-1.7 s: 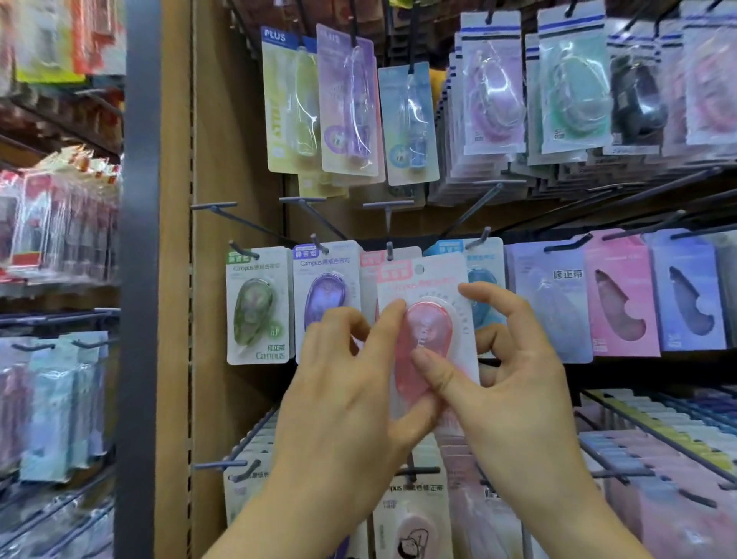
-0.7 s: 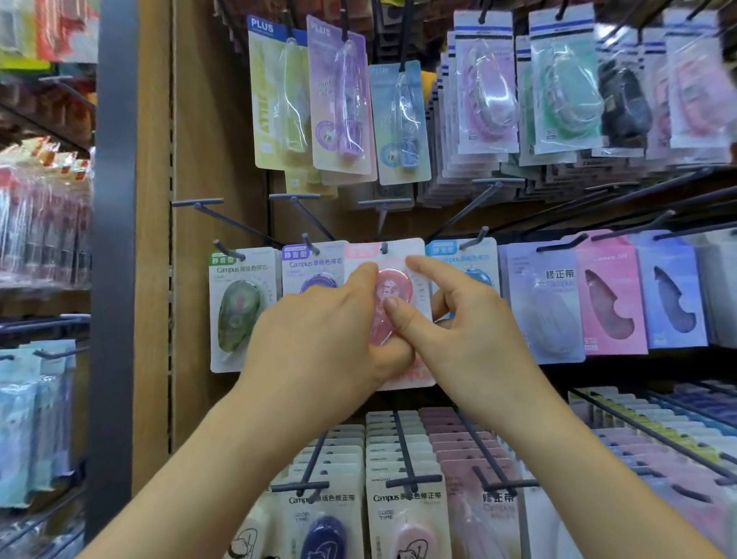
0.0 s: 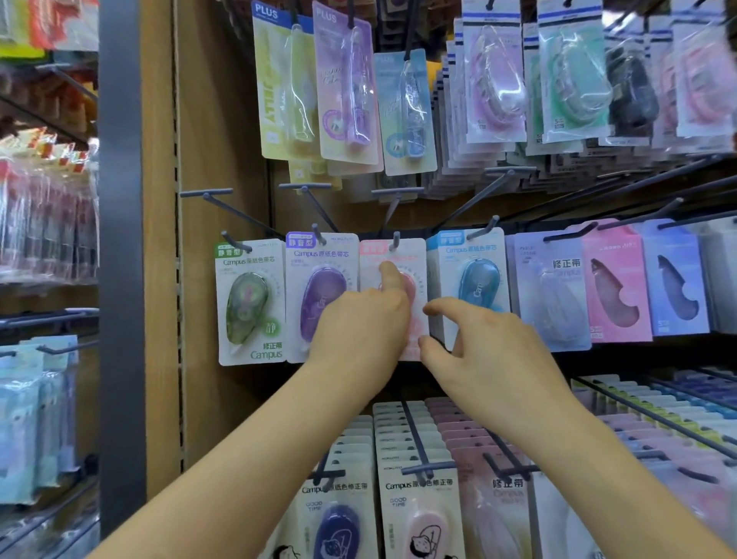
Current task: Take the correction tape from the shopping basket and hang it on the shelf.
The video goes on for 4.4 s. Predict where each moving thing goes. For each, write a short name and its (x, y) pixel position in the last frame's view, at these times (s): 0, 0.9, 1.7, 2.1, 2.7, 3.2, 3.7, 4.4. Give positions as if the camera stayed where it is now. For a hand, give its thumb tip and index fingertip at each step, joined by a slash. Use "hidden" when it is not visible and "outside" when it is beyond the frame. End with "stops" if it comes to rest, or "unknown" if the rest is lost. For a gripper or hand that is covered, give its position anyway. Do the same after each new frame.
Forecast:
left hand: (385, 309)/(386, 243) outside unknown
right hand: (417, 325)/(414, 299) outside unknown

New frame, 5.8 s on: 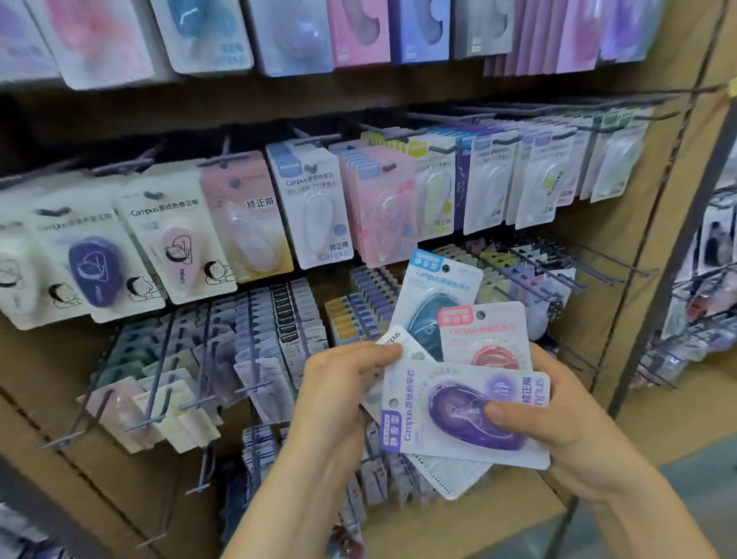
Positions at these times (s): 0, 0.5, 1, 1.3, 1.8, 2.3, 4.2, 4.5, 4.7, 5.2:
purple Campus correction tape pack: (465, 414) (545, 302) (461, 266) (466, 270) (653, 258) (635, 254) outside outside outside (32, 16)
lavender correction tape pack: (435, 461) (434, 363) (520, 384) (523, 376) (520, 269) (448, 260) outside outside outside outside
blue Campus correction tape pack: (433, 313) (406, 273) (482, 283) (494, 284) (556, 265) (537, 258) (95, 150) (134, 139) (160, 132) (224, 114)
pink Campus correction tape pack: (488, 352) (578, 293) (560, 262) (565, 271) (595, 241) (629, 207) outside outside outside outside
left hand: (399, 356)/(401, 360) (381, 307)/(399, 306) (455, 309)/(471, 317) (462, 312)/(464, 314) (494, 329)/(523, 309) (437, 300)/(401, 246) outside outside (17, 69)/outside outside
right hand: (493, 439)/(466, 360) (557, 292)/(549, 265) (504, 275)/(492, 277) (493, 300)/(494, 275) (574, 267)/(534, 236) (539, 270)/(546, 235) (76, 201)/outside unknown

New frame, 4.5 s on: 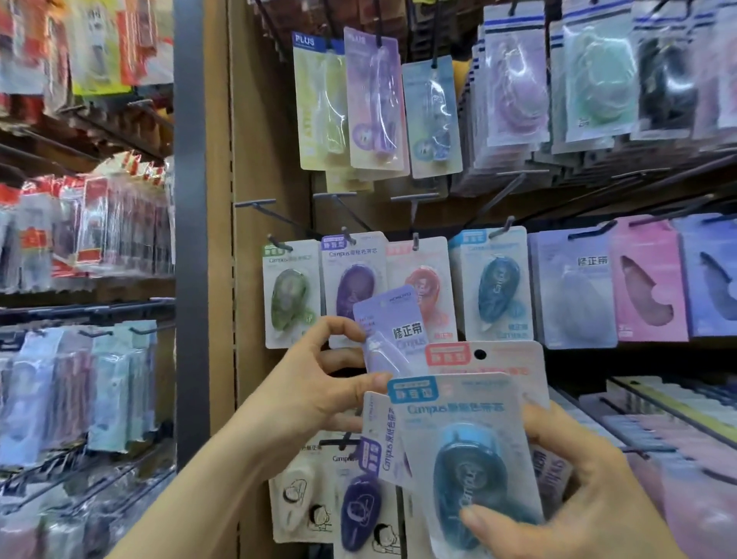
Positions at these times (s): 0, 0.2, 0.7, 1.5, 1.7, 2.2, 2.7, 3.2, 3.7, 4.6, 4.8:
purple Campus correction tape pack: (434, 447) (461, 445) (530, 440) outside outside outside outside outside outside outside outside
lavender correction tape pack: (394, 340) (403, 334) (458, 319) (624, 285) (625, 284) (592, 289) (580, 289) (574, 284) stops
blue Campus correction tape pack: (509, 471) (538, 470) (617, 469) outside outside outside outside outside outside (699, 398) (712, 433)
pink Campus correction tape pack: (537, 361) (565, 360) (646, 355) outside outside outside outside outside outside outside outside
left hand: (392, 379)/(369, 342) (415, 384)/(387, 347) (468, 339)/(447, 288) (661, 274)/(589, 220) (659, 269)/(592, 225) (619, 282)/(565, 239) (581, 315)/(557, 273) outside outside outside/(701, 386) outside/(726, 367)

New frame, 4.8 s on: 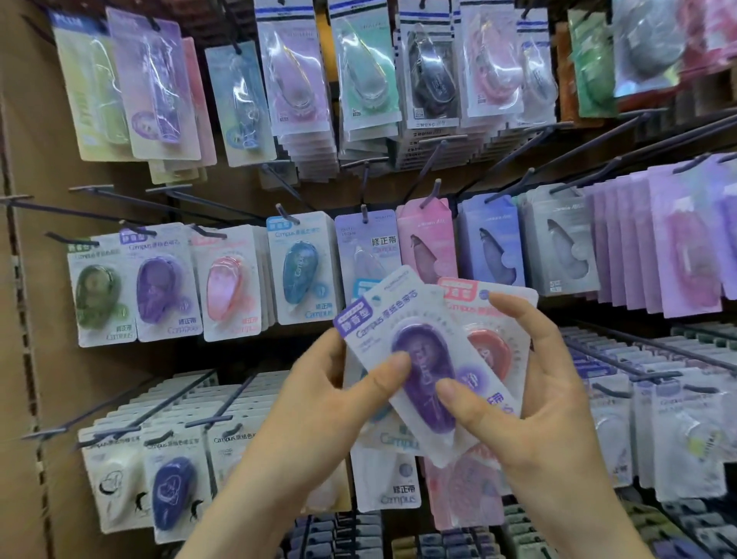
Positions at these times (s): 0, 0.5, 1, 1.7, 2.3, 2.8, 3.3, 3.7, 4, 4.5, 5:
purple Campus correction tape pack: (424, 367) (315, 365) (340, 438) (212, 441) (118, 420) (97, 429) (70, 410) (63, 392) (64, 395) (35, 378) (96, 431)
blue Campus correction tape pack: (366, 386) (305, 306) (319, 349) (167, 352) hidden hidden (98, 337) (77, 319) (53, 309) (128, 344) (166, 326)
pink Campus correction tape pack: (486, 355) (465, 377) (412, 336) (225, 321) (132, 287) (153, 290) (166, 286) (178, 287) (107, 278) stops
left hand: (429, 369)/(405, 330) (309, 345)/(246, 263) (354, 401)/(360, 373) (215, 381)/(239, 360) (130, 360)/(149, 354) (125, 384)/(138, 332) (100, 368)/(97, 315) (63, 368)/(61, 281) (57, 385)/(58, 298) (27, 353)/(10, 280) (140, 376)/(156, 317)
right hand: (428, 400)/(481, 301) (462, 358)/(509, 280) (428, 324)/(464, 255) (262, 326)/(295, 244) (178, 290)/(205, 222) (182, 288)/(211, 229) (175, 295)/(224, 250) (175, 300)/(228, 223) (140, 295)/(159, 277) (179, 303)/(153, 321) (185, 279)/(194, 271)

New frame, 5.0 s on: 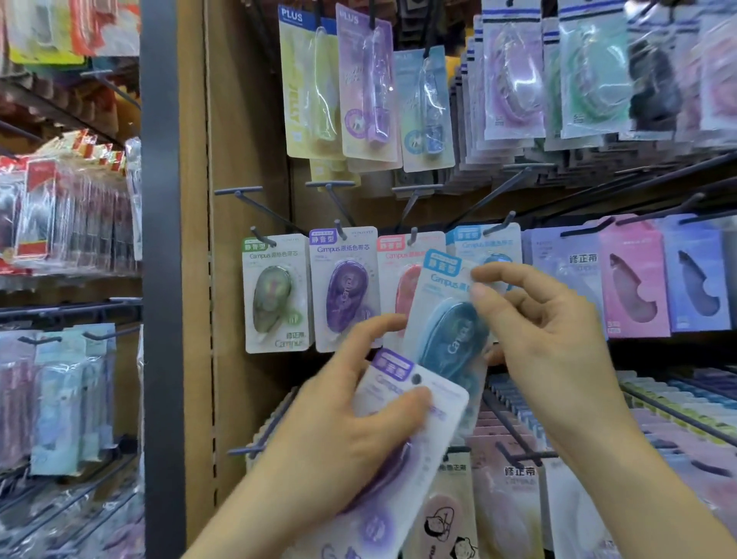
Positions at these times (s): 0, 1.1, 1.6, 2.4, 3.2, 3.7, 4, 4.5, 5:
purple Campus correction tape pack: (386, 459) (487, 430) (446, 414) (443, 368) (351, 285) (345, 289) (340, 289) (338, 289) (361, 307)
blue Campus correction tape pack: (451, 340) (514, 283) (495, 287) (495, 281) stops
left hand: (431, 397)/(423, 328) (524, 381)/(499, 301) (451, 343)/(453, 302) (464, 407)/(423, 314) (379, 295)/(342, 242) (369, 295)/(337, 235) (366, 296)/(340, 238) (373, 307)/(335, 230) (520, 497)/(546, 486)
right hand: (457, 287)/(462, 279) (481, 293)/(508, 214) (476, 295)/(509, 234) (438, 370)/(468, 276) (422, 331)/(417, 263) (405, 293)/(398, 220) (392, 330)/(393, 265) (394, 332)/(405, 267) (721, 533)/(688, 514)

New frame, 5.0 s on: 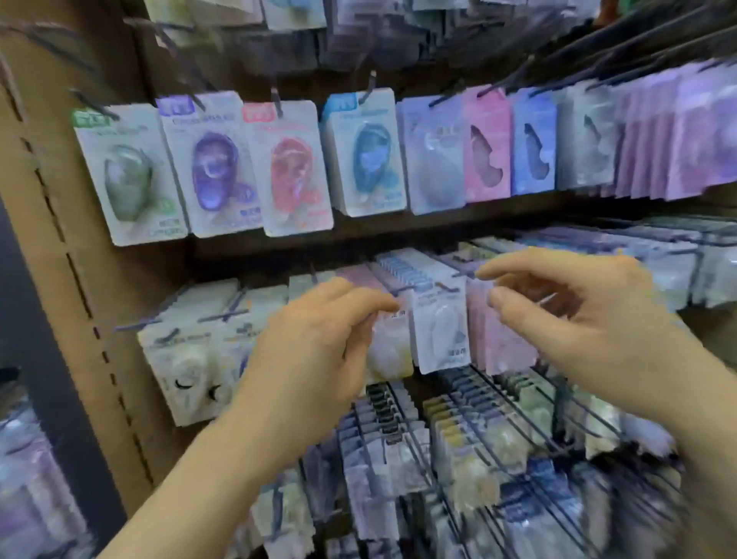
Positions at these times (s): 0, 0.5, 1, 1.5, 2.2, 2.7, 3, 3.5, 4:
lavender correction tape pack: hidden outside outside outside outside outside outside outside (676, 543)
left hand: (370, 312)/(392, 304) outside outside outside outside outside outside outside (536, 552)/(519, 522)
right hand: (487, 300)/(472, 294) outside outside outside outside outside outside outside outside

